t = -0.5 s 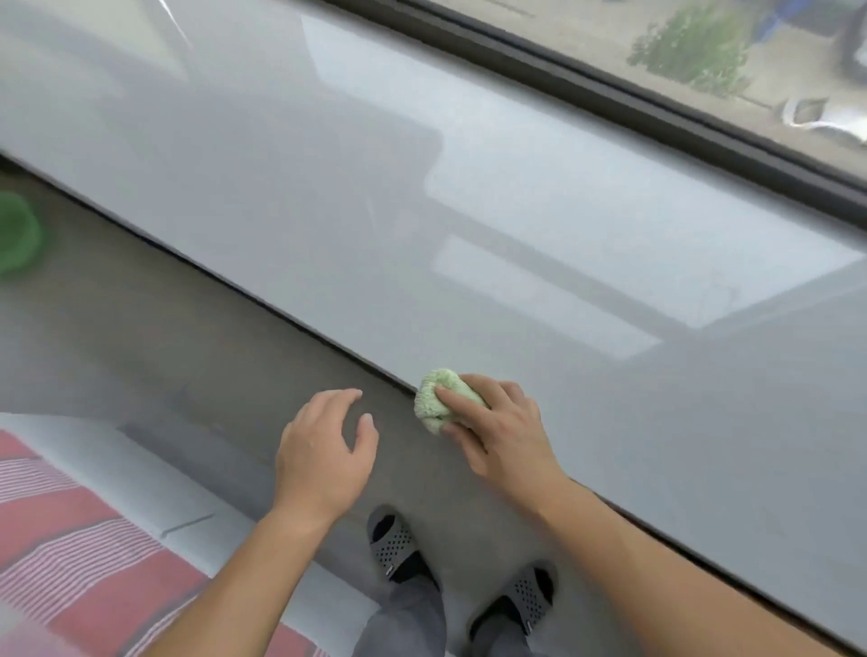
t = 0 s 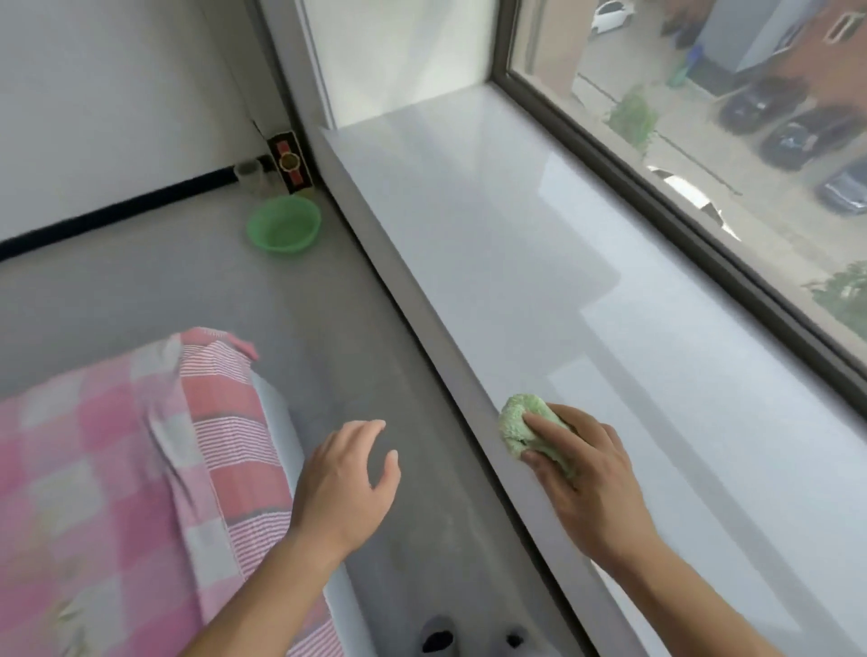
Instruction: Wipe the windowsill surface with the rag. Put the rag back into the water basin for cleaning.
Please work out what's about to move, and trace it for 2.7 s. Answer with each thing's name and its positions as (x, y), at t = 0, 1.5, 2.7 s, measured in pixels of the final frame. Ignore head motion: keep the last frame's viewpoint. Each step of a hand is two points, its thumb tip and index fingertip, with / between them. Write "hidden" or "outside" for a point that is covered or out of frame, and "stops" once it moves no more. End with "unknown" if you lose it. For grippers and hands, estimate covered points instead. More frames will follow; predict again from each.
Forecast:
light green rag: (530, 425) (177, 53) (270, 213)
left hand: (390, 452)/(381, 429) (137, 76)/(143, 86) (270, 209)/(272, 207)
right hand: (528, 456)/(525, 418) (175, 57)/(179, 55) (265, 219)/(276, 214)

